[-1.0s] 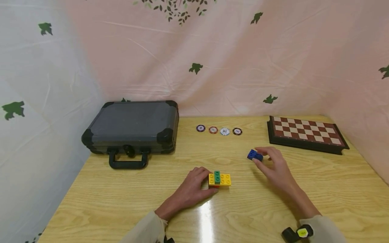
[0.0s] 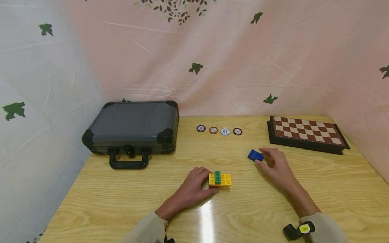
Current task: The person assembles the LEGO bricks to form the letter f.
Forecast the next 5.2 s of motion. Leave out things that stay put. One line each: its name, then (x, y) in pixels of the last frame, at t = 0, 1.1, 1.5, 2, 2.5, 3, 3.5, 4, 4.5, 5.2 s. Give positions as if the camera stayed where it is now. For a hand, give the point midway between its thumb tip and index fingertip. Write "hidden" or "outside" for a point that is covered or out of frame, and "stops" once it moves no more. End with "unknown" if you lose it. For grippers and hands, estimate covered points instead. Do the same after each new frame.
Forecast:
blue curved LEGO brick: (255, 155) (255, 156) (255, 156) (255, 155) (249, 156) (242, 159) (237, 162) (230, 166) (226, 171) (224, 173)
right hand: (259, 155) (258, 156) (258, 156) (258, 156) (251, 157) (246, 160) (241, 163) (234, 167) (229, 171) (228, 173)

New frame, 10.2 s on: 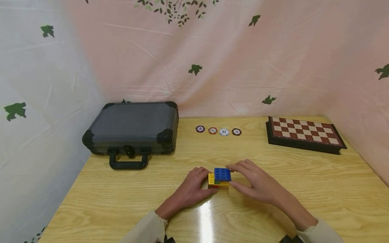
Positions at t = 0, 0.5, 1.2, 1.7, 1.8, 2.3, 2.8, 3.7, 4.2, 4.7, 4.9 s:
blue curved LEGO brick: (222, 175) (223, 175) (222, 174) (223, 175) (223, 175) (222, 171) (223, 164) (225, 155) stops
yellow, green and red LEGO assembly: (216, 183) (216, 183) (217, 183) (217, 183) (217, 183) (217, 181) (218, 175) (221, 167) stops
left hand: (216, 184) (216, 184) (215, 179) (210, 179) (210, 179) (210, 178) (212, 173) (215, 165) stops
right hand: (229, 175) (228, 182) (229, 181) (229, 181) (229, 181) (229, 180) (229, 174) (231, 166) stops

